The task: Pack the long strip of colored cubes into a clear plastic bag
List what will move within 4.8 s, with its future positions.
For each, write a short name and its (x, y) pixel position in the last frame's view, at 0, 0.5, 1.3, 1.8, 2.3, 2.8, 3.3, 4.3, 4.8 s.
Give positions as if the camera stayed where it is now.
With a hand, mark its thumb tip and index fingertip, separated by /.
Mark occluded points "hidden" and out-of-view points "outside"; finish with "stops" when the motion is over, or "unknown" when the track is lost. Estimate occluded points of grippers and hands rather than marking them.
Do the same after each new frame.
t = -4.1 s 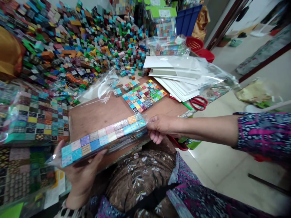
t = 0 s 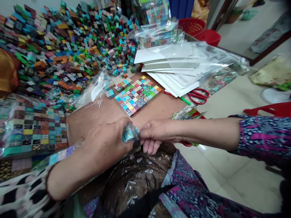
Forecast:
left hand: (129, 137)/(128, 127) (130, 137)/(130, 125) (129, 137)/(129, 123) (127, 133)/(129, 120) (128, 133)/(129, 122) (128, 132)/(126, 123) (130, 131)/(125, 123) (131, 133)/(128, 123) (135, 131)/(128, 119)
right hand: (139, 140)/(140, 145) (132, 137)/(138, 145) (130, 134)/(132, 143) (133, 133)/(134, 141) (133, 132)/(136, 141) (141, 134)/(139, 138) (137, 134)/(139, 134) unknown

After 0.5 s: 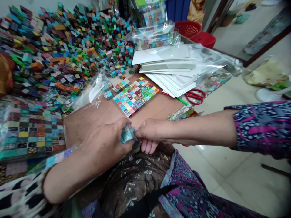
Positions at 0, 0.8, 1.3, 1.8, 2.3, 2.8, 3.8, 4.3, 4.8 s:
left hand: (128, 138)/(128, 126) (128, 138)/(128, 123) (126, 134)/(127, 120) (127, 134)/(127, 123) (127, 133)/(125, 124) (129, 131)/(124, 124) (129, 134)/(126, 124) (133, 132)/(126, 120) (128, 133)/(125, 121)
right hand: (130, 138)/(136, 146) (129, 134)/(130, 144) (132, 134)/(132, 142) (132, 133)/(134, 141) (139, 135)/(138, 138) (136, 134)/(137, 135) unknown

